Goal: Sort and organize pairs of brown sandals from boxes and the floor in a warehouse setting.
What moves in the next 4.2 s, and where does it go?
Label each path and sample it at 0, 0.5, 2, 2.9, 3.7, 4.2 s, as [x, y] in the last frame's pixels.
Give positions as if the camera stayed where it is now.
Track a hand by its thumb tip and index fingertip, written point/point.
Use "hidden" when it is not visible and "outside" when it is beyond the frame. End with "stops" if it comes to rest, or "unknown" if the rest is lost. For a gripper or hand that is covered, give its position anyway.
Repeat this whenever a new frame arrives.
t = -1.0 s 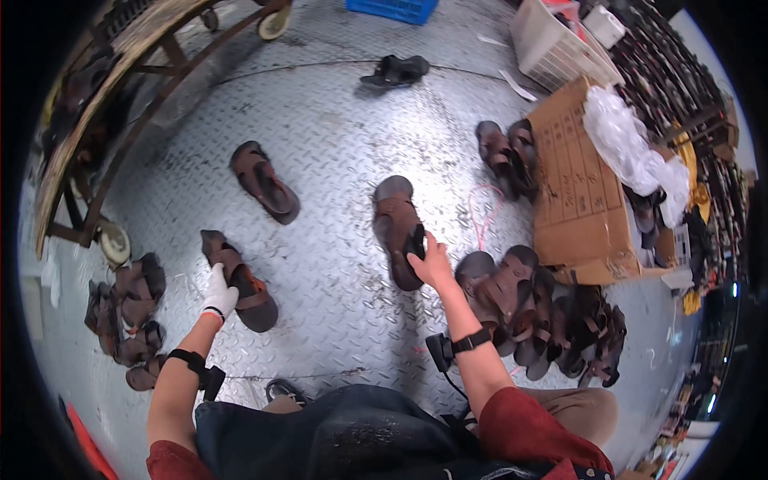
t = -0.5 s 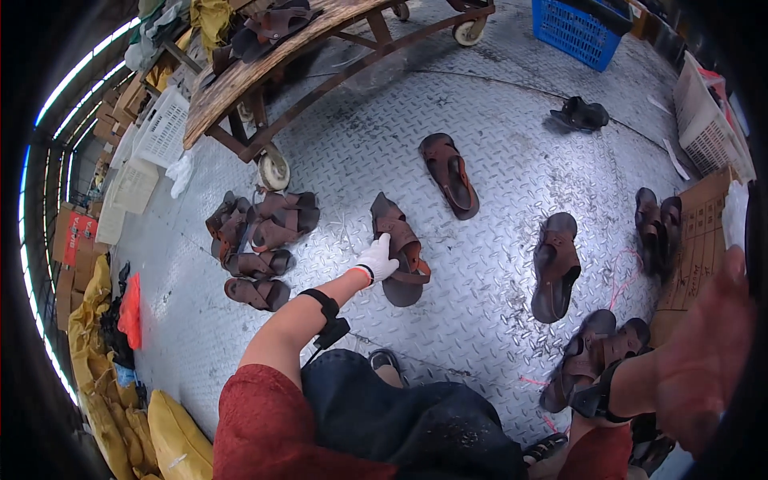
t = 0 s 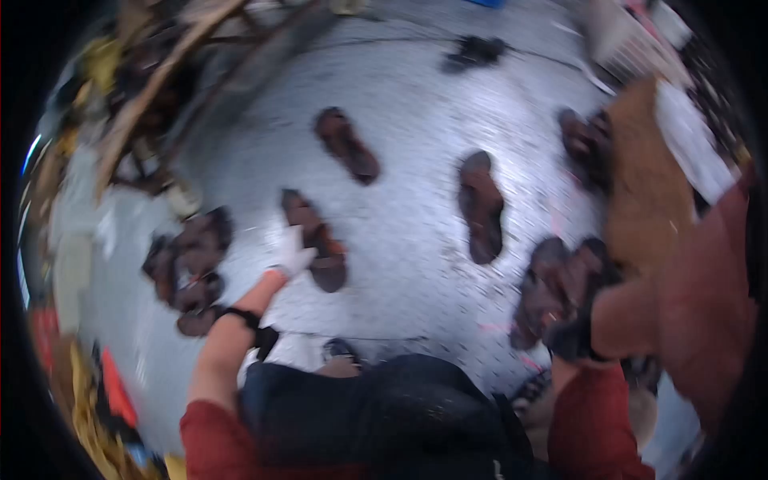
brown sandal with orange lining: [538, 288] [538, 288] [520, 268] [530, 237] [542, 233] [530, 259]
brown cross-strap sandal: [586, 274] [586, 274] [561, 255] [571, 275] [589, 246] [564, 278]
left hand: [313, 252]/[302, 229] [355, 230]/[365, 199] [512, 277]/[517, 254] [512, 250]/[522, 227] [516, 251]/[529, 227] [513, 277]/[523, 253]
right hand: [700, 318]/outside [640, 314]/[632, 300] [561, 283]/[573, 254] [580, 291]/[588, 280] [588, 288]/[580, 264] [574, 285]/[567, 280]

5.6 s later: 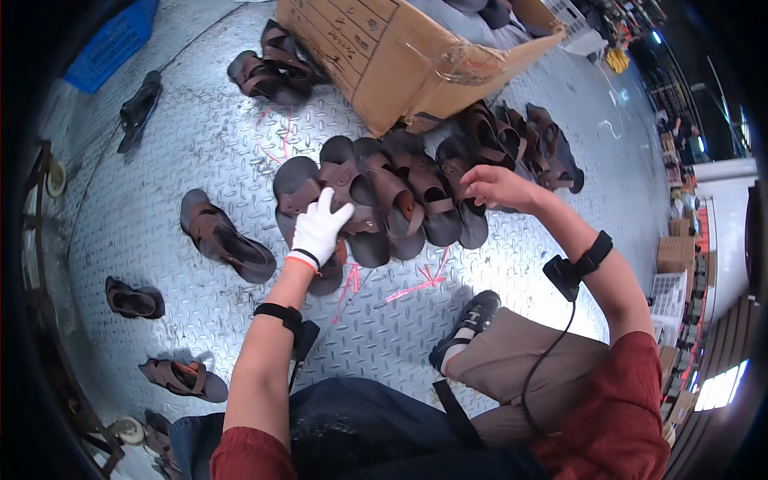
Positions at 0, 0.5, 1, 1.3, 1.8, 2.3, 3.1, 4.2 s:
brown sandal with orange lining: [300, 214] [299, 234] [305, 233] [291, 247] [312, 236] [307, 239] [311, 233] [311, 230]
brown cross-strap sandal: [352, 202] [345, 245] [344, 230] [314, 223] [333, 204] [329, 209] [330, 202] [328, 198]
brown strapped sandal: [390, 198] [367, 214] [356, 194] [333, 202] [353, 191] [349, 201] [356, 199] [353, 195]
brown strapped sandal: [426, 190] [398, 200] stops
brown sandal with dark sole: [462, 194] [462, 194] [422, 202] [405, 216] [429, 217] [433, 222] stops
brown sandal with heel strap: hidden [490, 149] [490, 149] [490, 149] [490, 149] [467, 174] [500, 178] [500, 178]
stacked brown sandals: hidden [514, 153] [514, 153] [514, 153] [514, 153] [514, 153] [505, 167] [478, 163]
left hand: [331, 230]/[347, 209] [335, 253]/[345, 240] [340, 254]/[349, 238] [318, 264]/[325, 245] [327, 256]/[344, 231] stops
right hand: [462, 192]/[458, 184] [389, 230]/[390, 192] [409, 224]/[405, 188] [423, 176]/[415, 147] [450, 205]/[438, 181] [469, 174]/[472, 146] [506, 145]/[518, 122] [498, 167]/[498, 160]

